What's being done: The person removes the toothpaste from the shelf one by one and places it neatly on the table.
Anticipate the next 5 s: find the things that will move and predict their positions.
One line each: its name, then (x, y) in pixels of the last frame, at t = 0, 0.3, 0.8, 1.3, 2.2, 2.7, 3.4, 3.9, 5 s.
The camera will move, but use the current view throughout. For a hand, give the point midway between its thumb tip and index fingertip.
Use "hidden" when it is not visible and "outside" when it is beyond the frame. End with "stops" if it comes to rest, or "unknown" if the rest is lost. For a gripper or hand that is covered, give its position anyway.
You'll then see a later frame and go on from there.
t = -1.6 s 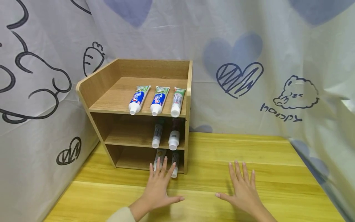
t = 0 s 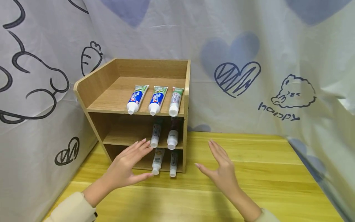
white and green toothpaste tube: (176, 101) (176, 101) (176, 101) (176, 101) (176, 101) (176, 101) (175, 101) (174, 101) (173, 94)
left hand: (153, 158) (141, 143) (118, 117) (99, 94) (86, 79) (90, 80) (87, 83) stops
right hand: (200, 150) (196, 146) (187, 134) (178, 124) (171, 111) (168, 109) (169, 107) (171, 107) (174, 101)

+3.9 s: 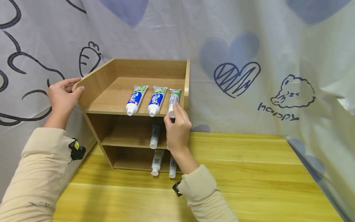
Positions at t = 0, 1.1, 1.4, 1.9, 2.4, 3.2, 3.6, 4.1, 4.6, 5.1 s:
white and green toothpaste tube: (174, 102) (172, 95) (179, 89) (188, 84) (200, 85) (212, 98) (213, 109) (210, 121) (206, 132) (203, 141)
right hand: (170, 108) (173, 102) (180, 97) (189, 92) (202, 94) (214, 106) (214, 116) (211, 128) (207, 137) (203, 144)

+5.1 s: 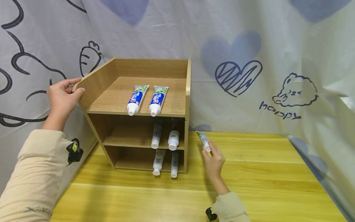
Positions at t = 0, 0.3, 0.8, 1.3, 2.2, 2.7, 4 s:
white and green toothpaste tube: (204, 141) (202, 146) (200, 149) (197, 151) stops
right hand: (204, 143) (202, 147) (199, 150) (196, 151) (193, 154) (192, 157) (197, 142)

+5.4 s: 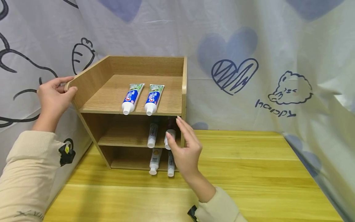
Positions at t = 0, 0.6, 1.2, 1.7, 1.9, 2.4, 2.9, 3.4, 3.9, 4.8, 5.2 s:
blue Crest toothpaste tube: (153, 99) (153, 99) (153, 99) (153, 99) (153, 99) (153, 98) (155, 99) (156, 100) (157, 101) (157, 89) (162, 80)
right hand: (171, 126) (157, 120) (150, 110) (146, 105) (147, 104) (147, 103) (151, 103) (154, 104) (155, 103) (157, 94) (162, 88)

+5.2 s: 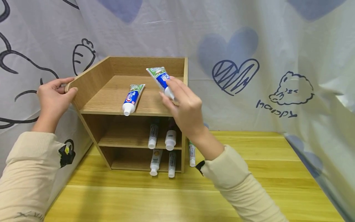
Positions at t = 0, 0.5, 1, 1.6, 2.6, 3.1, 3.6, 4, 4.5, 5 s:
blue Crest toothpaste tube: (163, 81) (180, 78) (195, 80) (206, 88) (213, 102) (213, 113) (213, 120) (211, 127) (209, 134) (206, 140)
right hand: (163, 89) (179, 85) (196, 89) (206, 95) (214, 109) (213, 119) (213, 125) (212, 130) (209, 137) (206, 142)

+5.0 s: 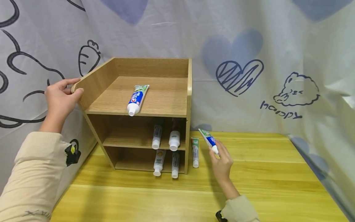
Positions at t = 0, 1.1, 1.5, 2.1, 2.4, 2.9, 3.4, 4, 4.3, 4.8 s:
blue Crest toothpaste tube: (210, 141) (209, 152) stops
right hand: (210, 143) (207, 151) (205, 150) (203, 154) (202, 155) (203, 155) (206, 146) (209, 142) (208, 139) (206, 138)

